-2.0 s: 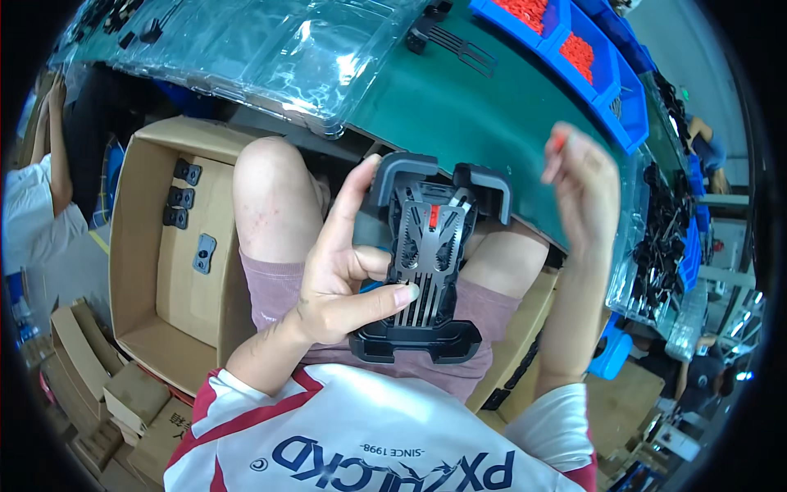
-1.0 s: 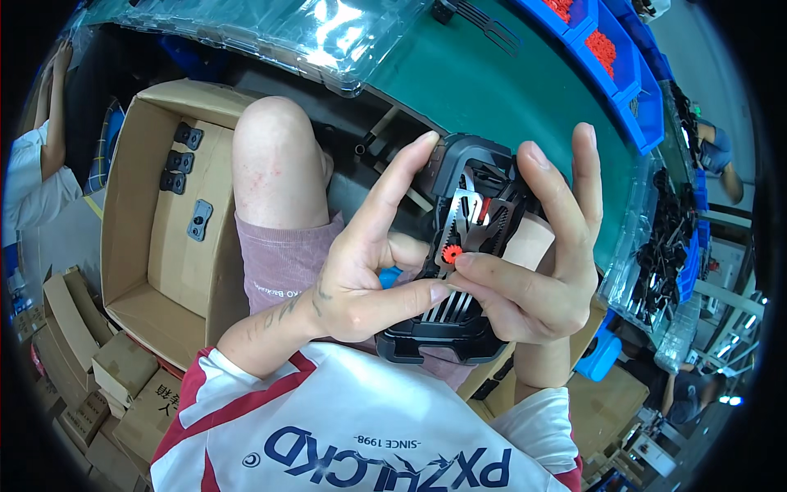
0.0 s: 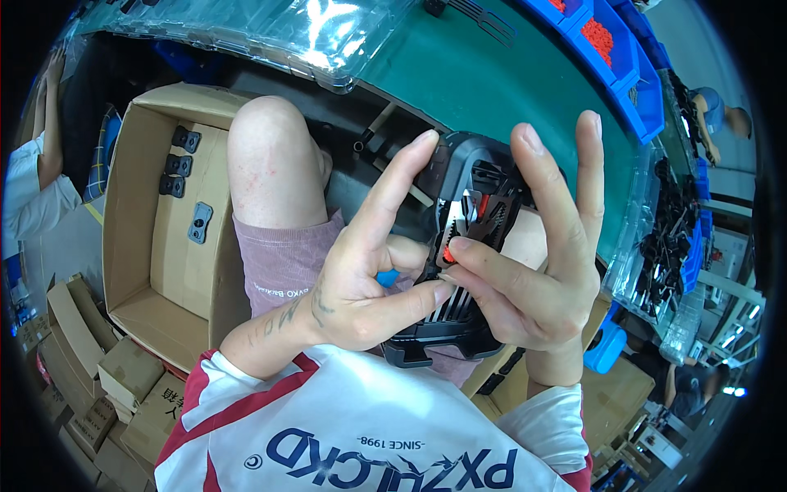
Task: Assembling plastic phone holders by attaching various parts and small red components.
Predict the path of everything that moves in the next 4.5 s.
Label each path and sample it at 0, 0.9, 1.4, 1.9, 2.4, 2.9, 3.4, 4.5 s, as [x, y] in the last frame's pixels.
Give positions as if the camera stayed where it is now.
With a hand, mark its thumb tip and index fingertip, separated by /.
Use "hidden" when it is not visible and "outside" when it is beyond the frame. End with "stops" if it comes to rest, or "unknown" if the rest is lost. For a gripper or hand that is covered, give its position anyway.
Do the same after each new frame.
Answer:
black phone holder assembly: [465, 250] [451, 266] [430, 272] [434, 247] [448, 249] [451, 248] [451, 257] [449, 255]
small red gear: [449, 255] [430, 275] [409, 282] [414, 251] [432, 248] [433, 249] [433, 259] [431, 258]
small red gear: hidden hidden hidden [604, 107] [591, 183] [538, 251] [471, 269] [468, 263]
left hand: [428, 283]/[410, 137] [411, 297]/[404, 161] [389, 315]/[362, 161] [407, 286]/[365, 141] [422, 281]/[391, 141] [423, 278]/[389, 136] [421, 288]/[389, 144] [420, 294]/[392, 156]
right hand: [450, 260]/[458, 242] [673, 72]/[661, 45] [584, 26]/[585, 26] [614, 108]/[598, 82] [593, 196]/[581, 157] [536, 266]/[550, 239] [466, 282]/[476, 260] [465, 274]/[476, 267]

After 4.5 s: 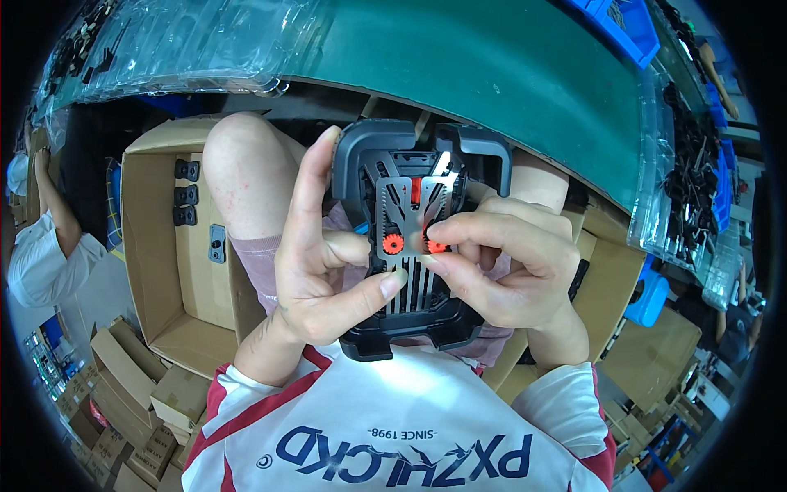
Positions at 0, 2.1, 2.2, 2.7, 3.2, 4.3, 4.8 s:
black phone holder assembly: [413, 236] [368, 218] [369, 219] [360, 228] [361, 221] [415, 204] [427, 201]
small red gear: [392, 244] [349, 223] [350, 221] [342, 229] [344, 223] [395, 200] [410, 201]
small red gear: [435, 242] [385, 221] [386, 220] [378, 227] [382, 219] [435, 199] [444, 196]
thin metal spring: hidden hidden hidden outside [630, 4] [511, 199] [439, 249]
left hand: [389, 284]/[329, 144] [356, 255]/[283, 132] [356, 255]/[285, 132] [347, 265]/[275, 143] [356, 252]/[279, 135] [390, 243]/[333, 115] [401, 239]/[337, 112]
right hand: [438, 255]/[442, 245] [617, 4]/[613, 8] [618, 4]/[615, 9] outside [640, 10]/outside [509, 203]/[505, 170] [446, 256]/[463, 229]

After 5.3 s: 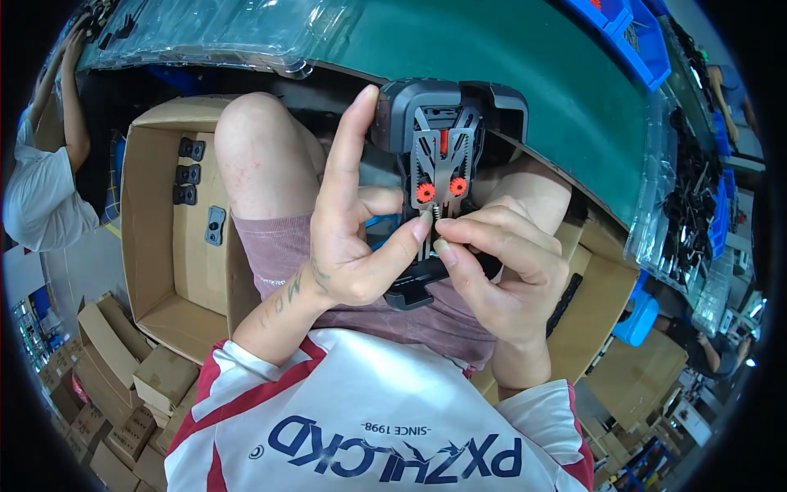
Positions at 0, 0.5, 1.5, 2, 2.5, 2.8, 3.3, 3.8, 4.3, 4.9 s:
black phone holder assembly: [440, 193] [443, 198] [452, 197] [478, 206] [495, 216] [495, 223] [483, 224] [481, 189] [434, 195] [461, 244]
small red gear: [425, 193] [423, 197] [436, 196] [464, 206] [488, 210] [490, 217] [475, 218] [469, 192] [438, 213] hidden
small red gear: [459, 187] [461, 197] [469, 192] [493, 204] [503, 211] [502, 218] [490, 220] [492, 176] [456, 183] hidden
thin metal spring: [437, 224] [436, 241] [448, 235] [473, 240] [482, 253] [479, 261] [473, 258] [493, 224] [463, 211] hidden
black plastic cover plate: hidden hidden hidden hidden [544, 356] [499, 352] [524, 311] [580, 296] [541, 265] [503, 280]
left hand: [413, 239]/[387, 104] [398, 256]/[402, 118] [418, 224]/[360, 95] [437, 227]/[415, 133] [481, 247]/[480, 134] [490, 244]/[493, 143] [474, 243]/[468, 152] [476, 223]/[475, 184] [446, 225]/[441, 207] [432, 254]/[439, 200]
right hand: [448, 251]/[442, 232] [489, 215]/[493, 178] [467, 253]/[470, 223] [482, 257]/[482, 229] [552, 298]/[561, 292] [499, 354]/[502, 354] [519, 320]/[526, 321] [585, 314]/[580, 285] [479, 280]/[589, 217] [453, 252]/[515, 195]

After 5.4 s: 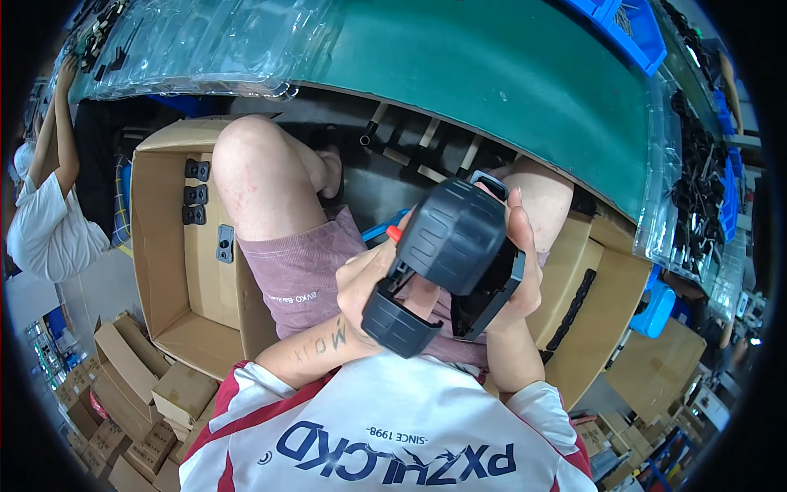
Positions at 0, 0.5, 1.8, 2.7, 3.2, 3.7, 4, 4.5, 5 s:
black phone holder assembly: [443, 258] [394, 220] [461, 278] [417, 237] [426, 224] [425, 205] [462, 237] [408, 208] [309, 201]
black plastic cover plate: [489, 293] [528, 298] [499, 312] [415, 233] [426, 221] [424, 211] [423, 217] [421, 229] hidden
left hand: [429, 270]/[429, 225] [414, 244]/[405, 236] [437, 281]/[441, 225] [406, 245]/[407, 207] [418, 231]/[418, 197] [413, 221]/[414, 196] [457, 238]/[454, 198] [437, 222]/[402, 143] [374, 229]/[324, 128]
right hand: [447, 264]/[505, 202] [507, 306]/[553, 226] [448, 265]/[523, 207] [436, 250]/[455, 251] [440, 234]/[462, 238] [430, 227]/[448, 212] [441, 238]/[471, 208] [431, 223]/[467, 132] [371, 270]/[401, 156]

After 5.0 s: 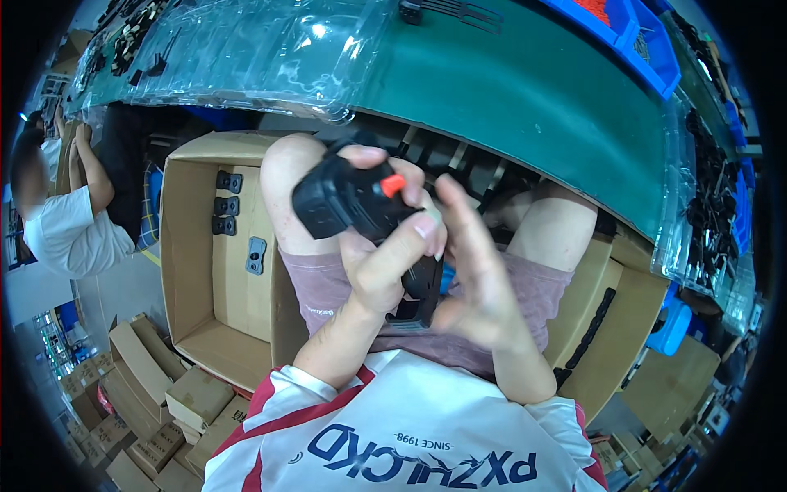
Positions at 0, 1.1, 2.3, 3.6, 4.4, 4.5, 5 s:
black phone holder assembly: [375, 221] [685, 76] hidden hidden hidden hidden hidden
black plastic base plate: [256, 255] [256, 255] [264, 250] [454, 253] [466, 248] [463, 247] [482, 257]
black clamp arm with metal rack: hidden hidden hidden hidden [712, 256] [713, 265] [686, 249]
left hand: [432, 248]/[391, 156] [452, 297]/[465, 187] [256, 256]/[250, 254] [462, 293]/[482, 223] [478, 252]/[487, 206] [477, 251]/[485, 207] [480, 255]/[497, 225]
right hand: [428, 285]/[452, 182] [711, 131]/[694, 124] outside [483, 243]/[495, 194] [713, 256]/[720, 263] [712, 259]/[720, 264] [691, 246]/[698, 225]

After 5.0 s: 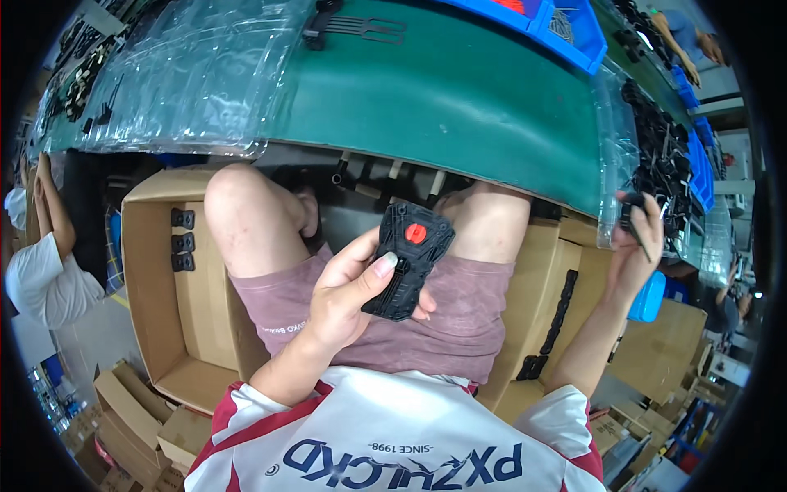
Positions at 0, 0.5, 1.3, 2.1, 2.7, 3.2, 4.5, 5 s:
black plastic base plate: [406, 261] [378, 261] [368, 264] [318, 253] [238, 80] outside [333, 266] [327, 278]
red plastic button: [416, 232] [397, 233] [397, 236] [370, 229] [285, 64] hidden [376, 232] [384, 242]
black clamp arm with metal rack: [632, 218] [446, 226] [433, 229] [408, 227] [341, 51] outside [435, 240] [430, 250]
black clamp arm with metal rack: hidden hidden hidden outside outside hidden [482, 137] [405, 198]
left hand: [388, 260]/[408, 228] [358, 255]/[390, 227] [339, 251]/[387, 223] [361, 260]/[359, 252] [279, 99]/[281, 98] outside [360, 268]/[365, 230] [355, 275]/[362, 245]
right hand: [637, 213]/[643, 191] [472, 215]/[455, 181] [444, 252]/[445, 192] [415, 266]/[420, 177] [441, 164]/[462, 94] [447, 136]/[465, 95] [495, 137]/[474, 96] [387, 200]/[381, 172]

